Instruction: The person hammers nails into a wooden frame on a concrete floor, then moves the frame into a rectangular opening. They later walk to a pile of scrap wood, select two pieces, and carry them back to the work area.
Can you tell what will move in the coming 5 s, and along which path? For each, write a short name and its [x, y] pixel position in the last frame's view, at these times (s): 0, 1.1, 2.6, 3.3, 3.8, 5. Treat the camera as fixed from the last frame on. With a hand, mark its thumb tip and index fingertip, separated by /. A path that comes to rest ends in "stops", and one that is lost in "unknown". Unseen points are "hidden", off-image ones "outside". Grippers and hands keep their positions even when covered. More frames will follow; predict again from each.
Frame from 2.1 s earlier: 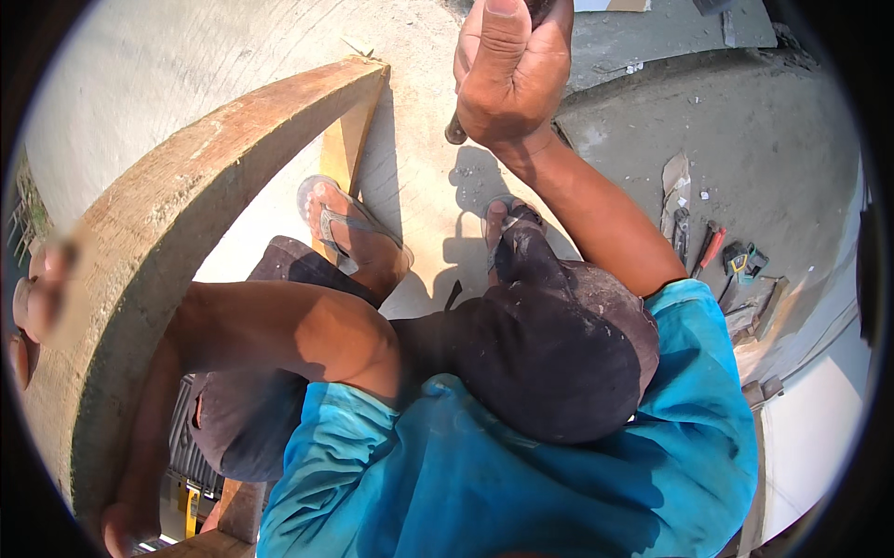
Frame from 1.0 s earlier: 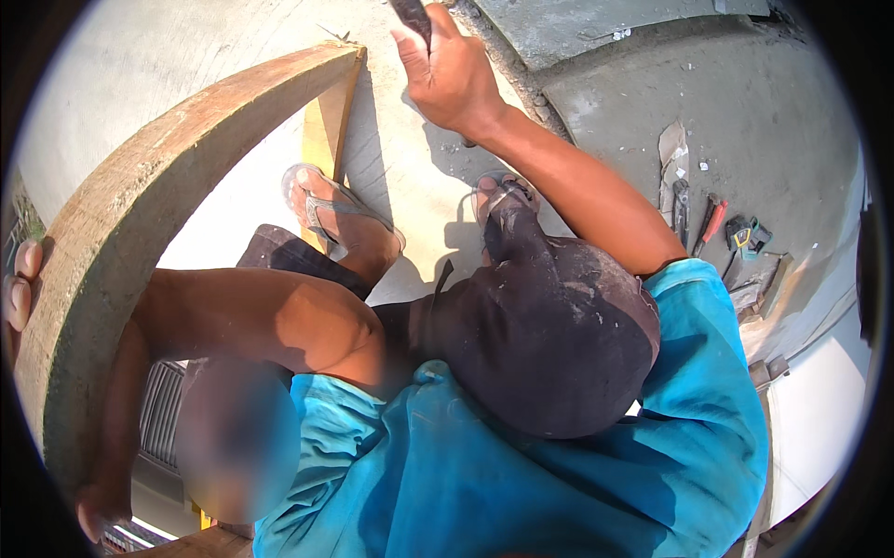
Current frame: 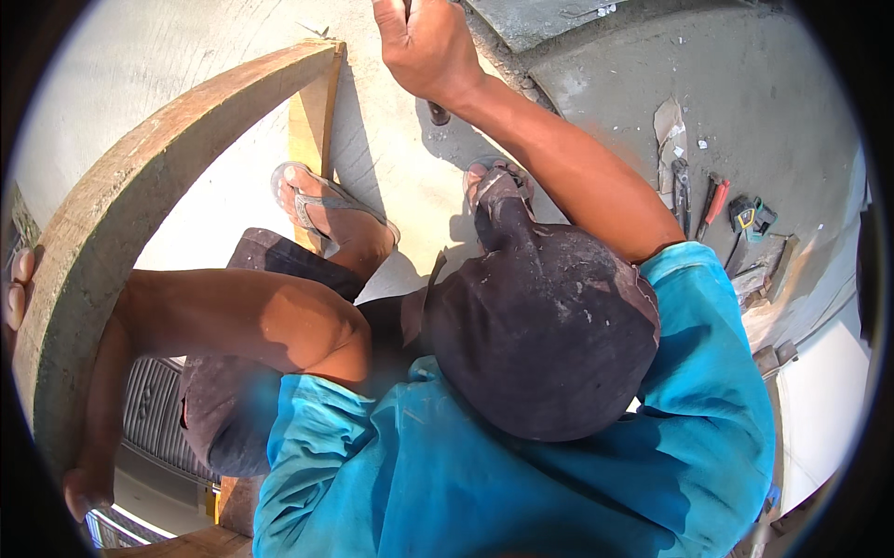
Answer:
rectangular wooden frame: hidden [215, 85] [267, 240] [227, 21] [217, 8] [208, 6]
hatchet-style hammer with dark handle: [422, 49] [498, 116] [405, 93] [476, 206] [511, 238] [445, 166]
right hand: [367, 74]/[389, 68] [497, 145]/[505, 135] [418, 126]/[395, 79] [491, 140]/[470, 155] [564, 212]/[546, 206] [434, 130]/[421, 143]

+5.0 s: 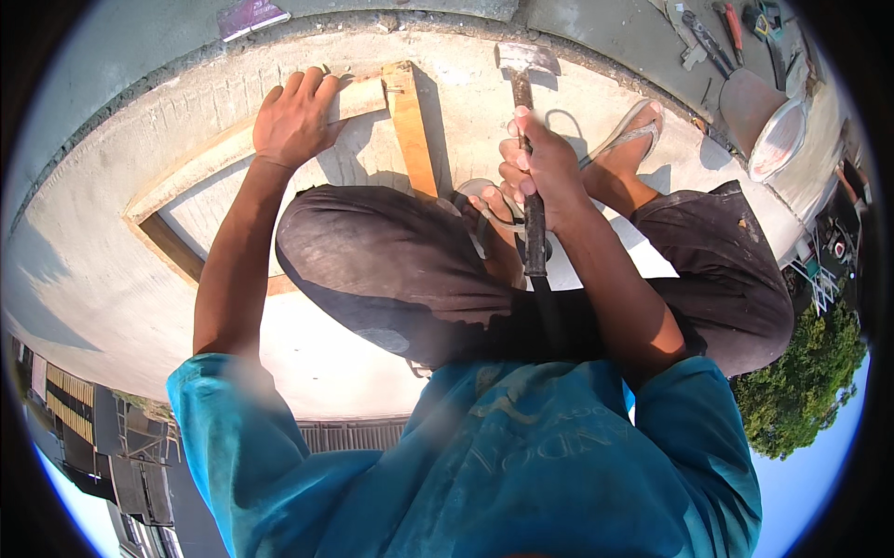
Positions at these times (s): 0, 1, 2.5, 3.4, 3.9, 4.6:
rectangular wooden frame: [210, 160] [342, 260] [318, 245] [340, 206] [344, 187] [311, 89]
hatchet-style hammer with dark handle: [527, 139] [494, 96] [522, 108] stops
left hand: [341, 114]/[334, 84] [277, 233]/[267, 282] [313, 227]/[327, 228] [297, 282]/[291, 289] [288, 311]/[283, 305] [262, 428]/[267, 412]
right hand: [500, 118]/[497, 135] [515, 101]/[520, 81] [332, 75]/[330, 48] [381, 101]/[393, 56] [342, 100]/[387, 56] unknown

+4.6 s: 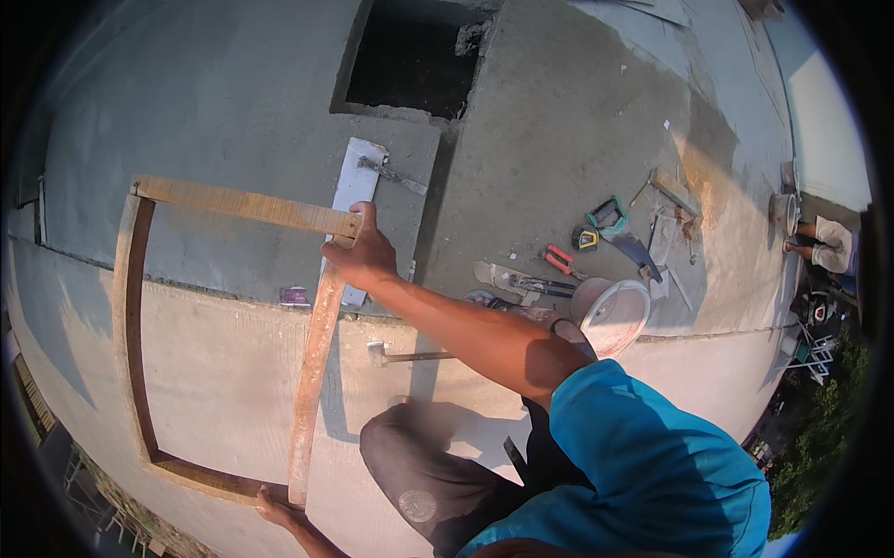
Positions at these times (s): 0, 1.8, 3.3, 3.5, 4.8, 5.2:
rectangular wooden frame: [314, 363] [518, 72] [508, 67] [508, 68] [504, 60] [500, 55]
left hand: [261, 487]/[265, 484] [449, 161]/[439, 170] [433, 152]/[444, 185] [430, 159]/[443, 193] [460, 144]/[466, 174] [468, 143]/[467, 171]
right hand: [330, 249]/[360, 213] outside outside outside outside outside

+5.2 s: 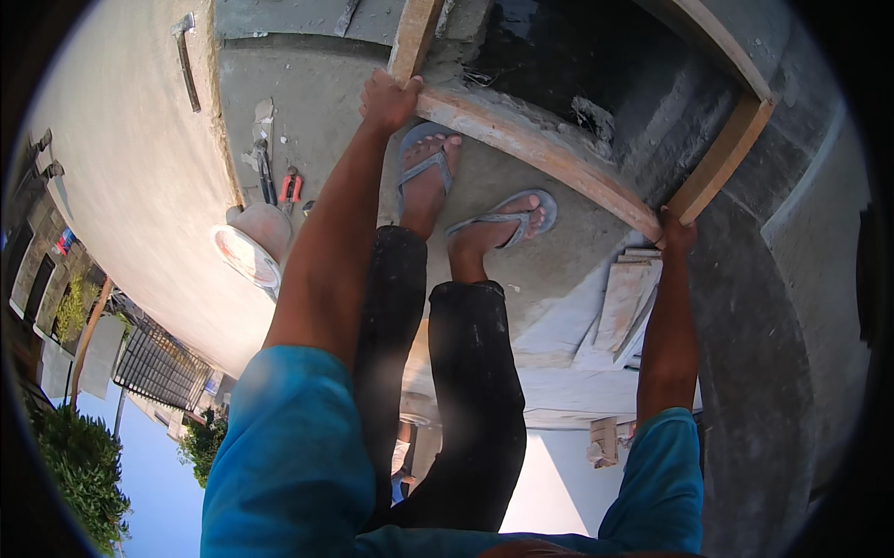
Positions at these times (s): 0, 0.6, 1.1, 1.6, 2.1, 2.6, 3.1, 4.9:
rectangular wooden frame: [545, 153] [551, 179] [477, 122] outside outside outside outside hidden
left hand: [425, 83]/[393, 78] [423, 83]/[411, 94] [312, 35]/[314, 52] outside [267, 162]/[275, 159] [370, 355]/[376, 346] [476, 428]/[478, 417] [171, 334]/[173, 327]
right hand: [664, 209]/[677, 208] [671, 242]/[686, 232] [677, 218]/[697, 208] outside outside [560, 220]/[568, 208] [632, 273]/[634, 257] [67, 208]/[68, 203]

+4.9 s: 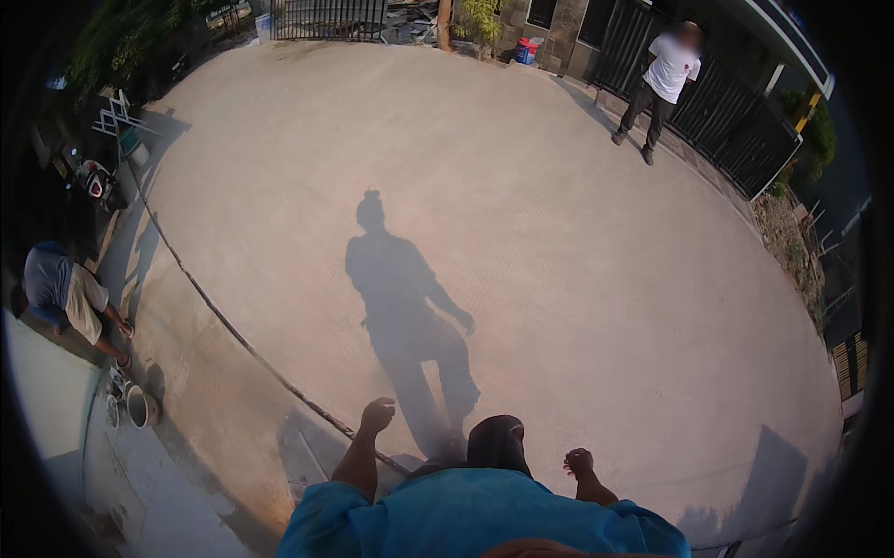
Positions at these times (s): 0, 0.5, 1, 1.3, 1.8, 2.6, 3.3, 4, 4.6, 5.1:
left hand: [386, 411]/[385, 405] [351, 305]/[352, 304] [331, 176]/[332, 178] [337, 97]/[338, 98] [348, 96]/[347, 99] [378, 40]/[378, 41] [383, 17]/[383, 19] [390, 20]/[390, 22] stops
right hand: [560, 453]/[561, 453] [505, 253]/[507, 254] [436, 138]/[438, 138] [452, 148]/[453, 149] [406, 36]/[407, 37] [434, 37]/[435, 39] [430, 27]/[430, 28] [427, 8]/[428, 10] [430, 25]/[431, 26] [439, 27]/[439, 29]

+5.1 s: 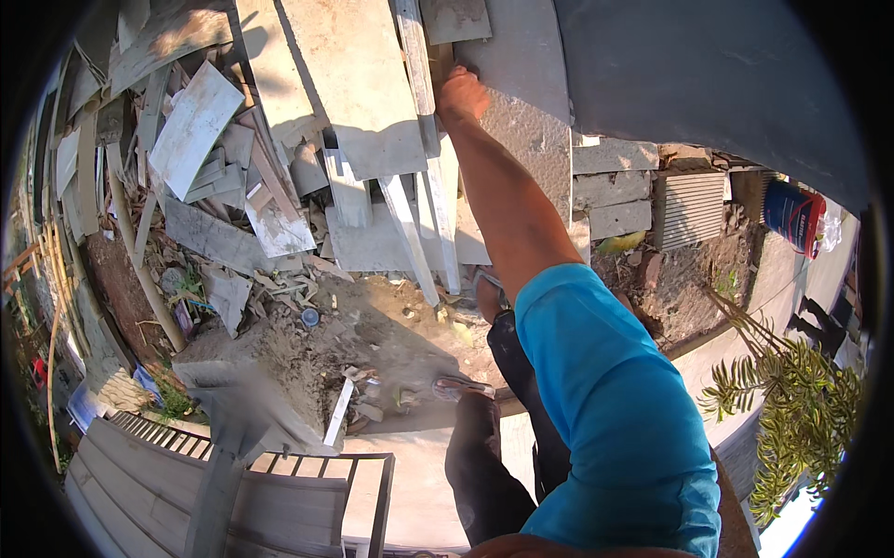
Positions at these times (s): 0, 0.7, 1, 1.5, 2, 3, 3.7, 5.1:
narrow tan wooden plank: [444, 77] [561, 153] [572, 236] [482, 358] [348, 468] [323, 432] [340, 419] [224, 425]
long wide pale board: [356, 77] [356, 77] [356, 77] [356, 77] [356, 77] outside [338, 6] [146, 72]
long narrow pale board: [279, 77] [279, 77] [279, 77] [279, 77] [279, 77] [209, 116] [148, 207] [148, 207]
left hand: [460, 513]/[464, 509] [452, 509]/[457, 505] [447, 533]/[453, 528] [420, 453]/[416, 420] [350, 448]/[368, 430] [350, 437]/[365, 425] [377, 431]/[388, 418] [284, 426]/[300, 415]
right hand: [458, 73]/[459, 84] [561, 219]/[566, 184] [581, 348]/[591, 319] [570, 449]/[545, 409] [433, 469]/[431, 465] [346, 155]/[320, 140] [380, 66]/[374, 66] [338, 381]/[332, 357]

